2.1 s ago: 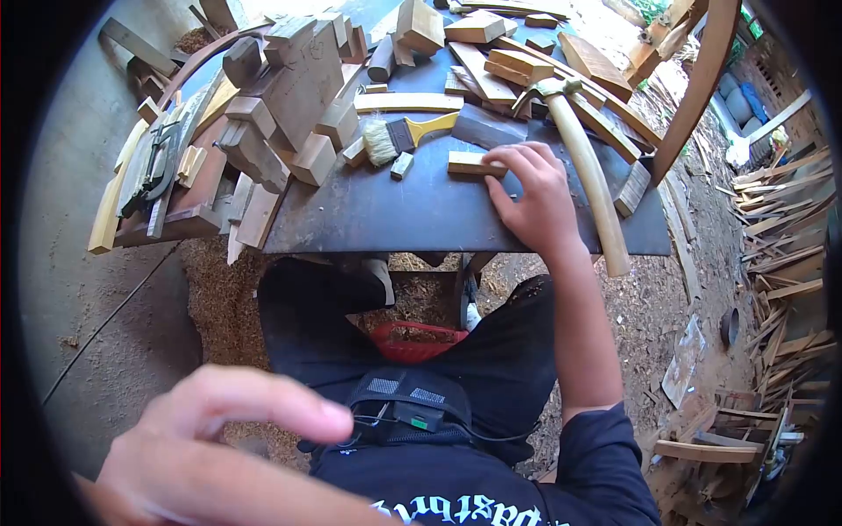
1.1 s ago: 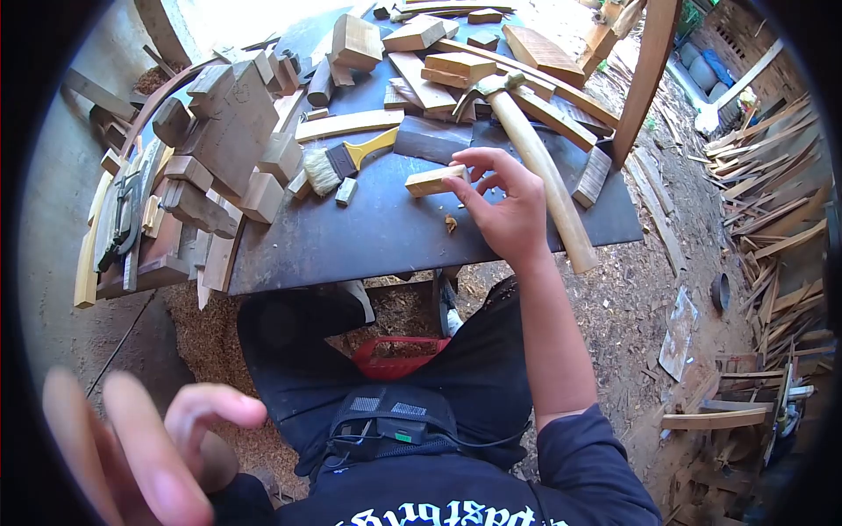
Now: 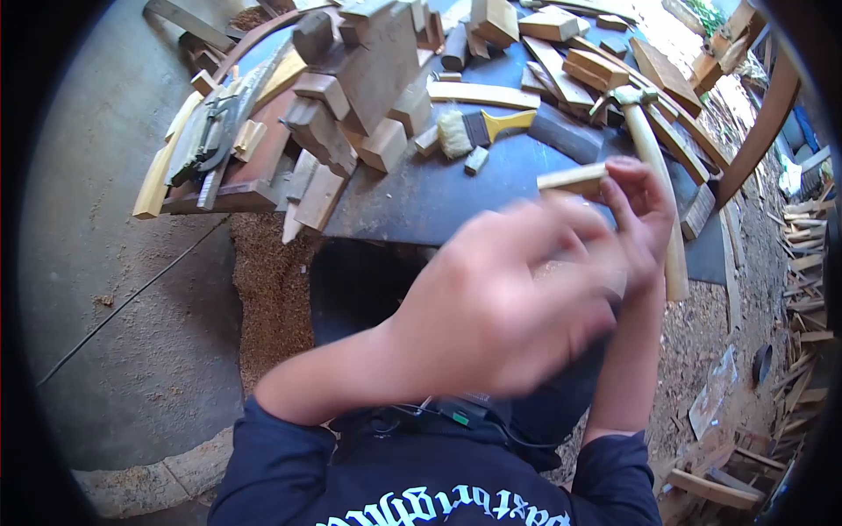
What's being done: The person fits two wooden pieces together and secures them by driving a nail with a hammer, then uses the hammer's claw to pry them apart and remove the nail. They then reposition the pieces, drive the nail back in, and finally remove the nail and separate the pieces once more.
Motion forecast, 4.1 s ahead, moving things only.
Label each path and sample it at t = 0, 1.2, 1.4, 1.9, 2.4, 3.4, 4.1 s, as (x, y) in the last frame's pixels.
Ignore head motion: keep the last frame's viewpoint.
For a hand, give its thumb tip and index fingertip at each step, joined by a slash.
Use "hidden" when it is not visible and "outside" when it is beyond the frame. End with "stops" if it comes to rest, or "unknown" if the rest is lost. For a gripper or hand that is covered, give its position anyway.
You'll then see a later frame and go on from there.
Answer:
small pale wooden block: (572, 179) (273, 195) (244, 156) (246, 144) (239, 144) (245, 141) (244, 140)
two overlapping wooden strips nailed together: (676, 145) (676, 145) (676, 145) (676, 145) (676, 145) (684, 152) (669, 120)
left hand: (585, 312)/(617, 232) (258, 218)/(257, 206) (233, 178)/(227, 171) (247, 166)/(234, 154) (247, 165)/(234, 157) stops
right hand: (605, 184)/(609, 169) (595, 197)/(587, 207) (595, 195)/(588, 207) (593, 197)/(584, 206) (651, 167)/(652, 165) (658, 110)/(665, 100) (673, 125)/(678, 110)

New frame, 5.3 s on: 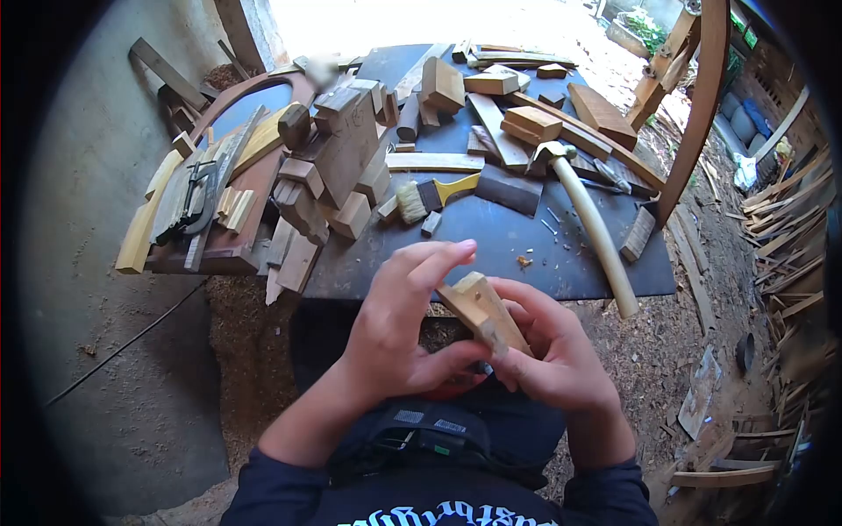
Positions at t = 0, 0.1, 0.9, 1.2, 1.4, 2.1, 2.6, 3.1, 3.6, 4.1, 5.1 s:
two overlapping wooden strips nailed together: (484, 316) (486, 319) (451, 327) (439, 324) (442, 319) (443, 327) (453, 327) (471, 328) (483, 307) (484, 275) (481, 279)
claw hammer with wooden handle: (588, 218) (588, 218) (588, 218) (588, 218) (588, 218) (588, 218) (588, 218) (588, 218) (588, 218) (580, 203) (576, 330)
left hand: (489, 351)/(465, 247) (493, 355)/(475, 255) (444, 332)/(422, 252) (398, 315)/(430, 248) (386, 287)/(439, 255) (391, 269)/(452, 294) (425, 289)/(431, 295) (466, 330)/(423, 253) (456, 325)/(466, 292) (471, 295)/(466, 264) (468, 302)/(467, 271)
right hand: (486, 358)/(477, 283) (487, 367)/(480, 285) (466, 392)/(449, 380) (448, 393)/(444, 375) (448, 389)/(448, 375) (464, 381)/(473, 362) (488, 371)/(491, 347) (505, 362)/(495, 352) (556, 310)/(561, 294) (581, 229)/(599, 207) (570, 387)/(596, 316)

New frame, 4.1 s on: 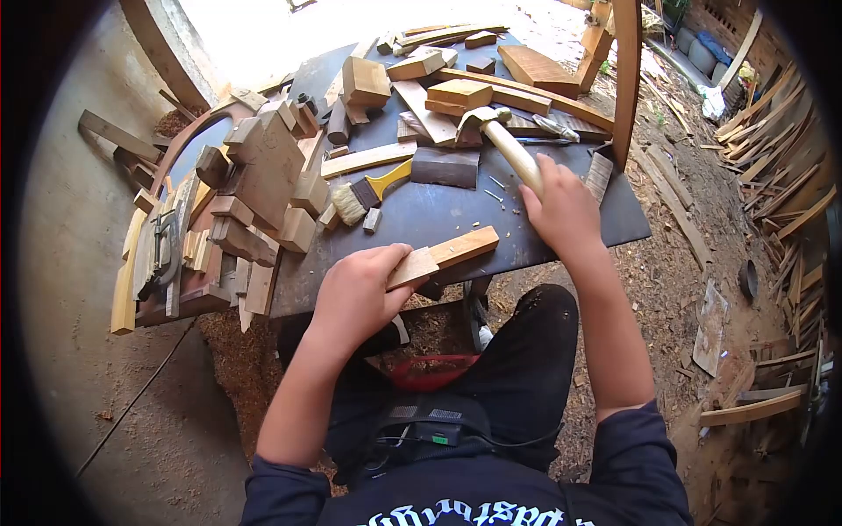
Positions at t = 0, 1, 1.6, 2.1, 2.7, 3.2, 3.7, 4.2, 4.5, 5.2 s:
claw hammer with wooden handle: (520, 163) (526, 298) (536, 280) (528, 283) (524, 280) (523, 278) (569, 249) (504, 276) stops
right hand: (526, 190)/(541, 163) (536, 360)/(545, 280) (544, 351)/(556, 270) (532, 344)/(539, 273) (529, 336)/(527, 267) (534, 333)/(537, 261) (544, 328)/(554, 252) (524, 332)/(522, 263) (519, 331)/(515, 263) (520, 332)/(514, 266)

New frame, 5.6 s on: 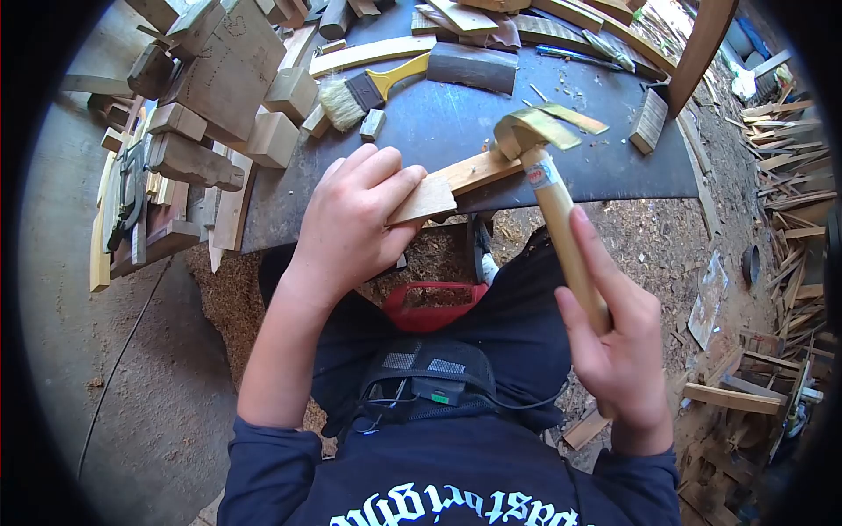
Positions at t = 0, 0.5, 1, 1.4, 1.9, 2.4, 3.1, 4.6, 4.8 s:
two overlapping wooden strips nailed together: (447, 183) (446, 185) (462, 164) (454, 157) (451, 132) (498, 107) (516, 89) (549, 116) (545, 115)
claw hammer with wooden handle: (562, 224) (560, 224) (586, 177) (576, 193) (572, 189) (585, 177) (594, 173) (576, 233) (579, 227)
left hand: (411, 211)/(418, 173) (411, 216)/(420, 174) (408, 195)/(430, 153) (411, 188)/(429, 151) (410, 117)/(417, 107) (480, 62)/(501, 54) outside/(572, 24) outside/(574, 62) outside/(589, 62)
right hand: (574, 299)/(586, 210) (561, 295)/(580, 213) (595, 249)/(632, 199) (589, 259)/(615, 211) (613, 240)/(617, 207) (602, 261)/(616, 219) (589, 250)/(603, 223) (559, 333)/(569, 329) (567, 323)/(572, 316)

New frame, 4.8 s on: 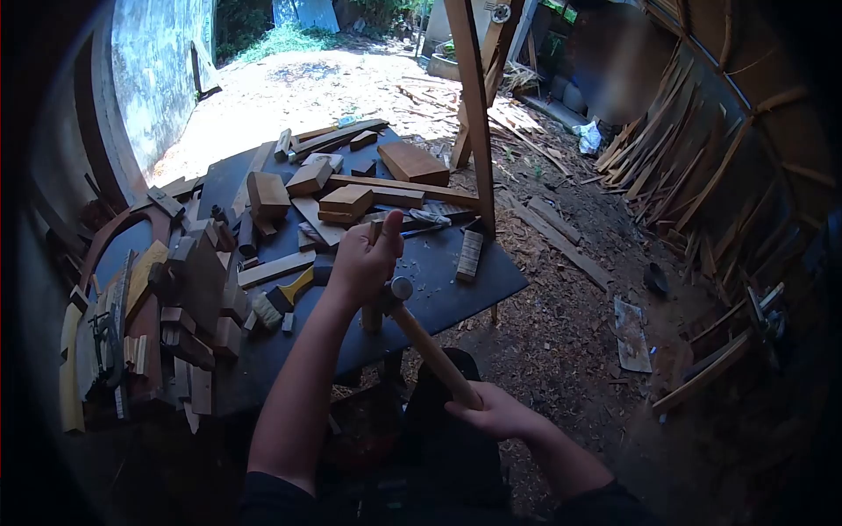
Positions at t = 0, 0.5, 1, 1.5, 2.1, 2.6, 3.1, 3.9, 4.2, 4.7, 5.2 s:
two overlapping wooden strips nailed together: (374, 300) (394, 294) (354, 286) (362, 330) (366, 303) (365, 303) (362, 301) (383, 306) (361, 305) stops
claw hammer with wooden handle: (430, 350) (454, 336) (437, 283) (389, 272) (349, 253) (342, 228) (401, 233) (304, 242) (342, 237) (361, 236) (379, 236)
left hand: (397, 211)/(393, 256) (447, 228)/(422, 256) (349, 222)/(358, 240) (352, 287)/(327, 261) (349, 311)/(352, 294) (350, 314)/(349, 298) (349, 314)/(355, 294) (356, 305)/(353, 287) (355, 312)/(362, 295) stops
right hand: (446, 408)/(453, 405) (490, 388)/(495, 367) (532, 247)/(529, 203) (372, 139)/(380, 169) (274, 194)/(299, 211) (322, 160)/(342, 178) (440, 137)/(440, 157) (292, 286)/(289, 262) (322, 167)/(338, 187) (368, 151)/(373, 173) (421, 160)/(421, 173)

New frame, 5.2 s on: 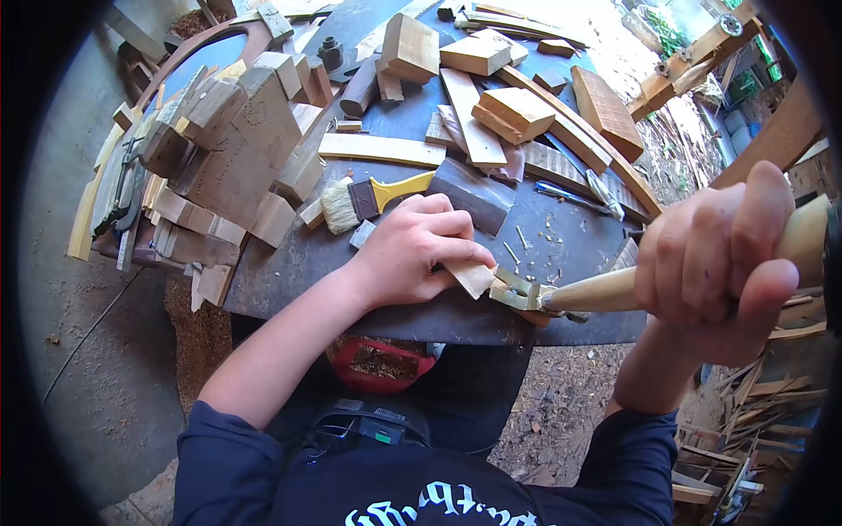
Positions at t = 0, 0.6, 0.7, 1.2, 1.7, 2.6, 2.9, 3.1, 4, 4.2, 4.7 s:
two overlapping wooden strips nailed together: (485, 280) (482, 280) (478, 282) (468, 290) (472, 298) (477, 302) (475, 300) (475, 297) (481, 290) stops
claw hammer with wooden handle: (612, 289) (617, 310) (602, 314) (543, 298) (557, 356) (598, 348) (513, 377) (516, 377) (593, 281) (586, 312) (592, 304)
left hand: (459, 267)/(488, 265) (461, 271)/(486, 265) (457, 273)/(481, 267) (457, 283)/(475, 276) (463, 292)/(476, 281) (465, 295)/(481, 285) (467, 299)/(480, 282) (468, 299)/(481, 279) (465, 295)/(487, 272) (467, 293)/(485, 276) (469, 314)/(484, 271)
right hand: (793, 288)/(746, 257) (791, 363)/(762, 324) (784, 371)/(754, 330) (630, 47)/(647, 130) (759, 266)/(729, 286) (782, 285)/(761, 290) (652, 337)/(654, 329) (561, 484)/(617, 392) (749, 185)/(733, 160) (766, 275)/(749, 262) (733, 210)/(723, 233)

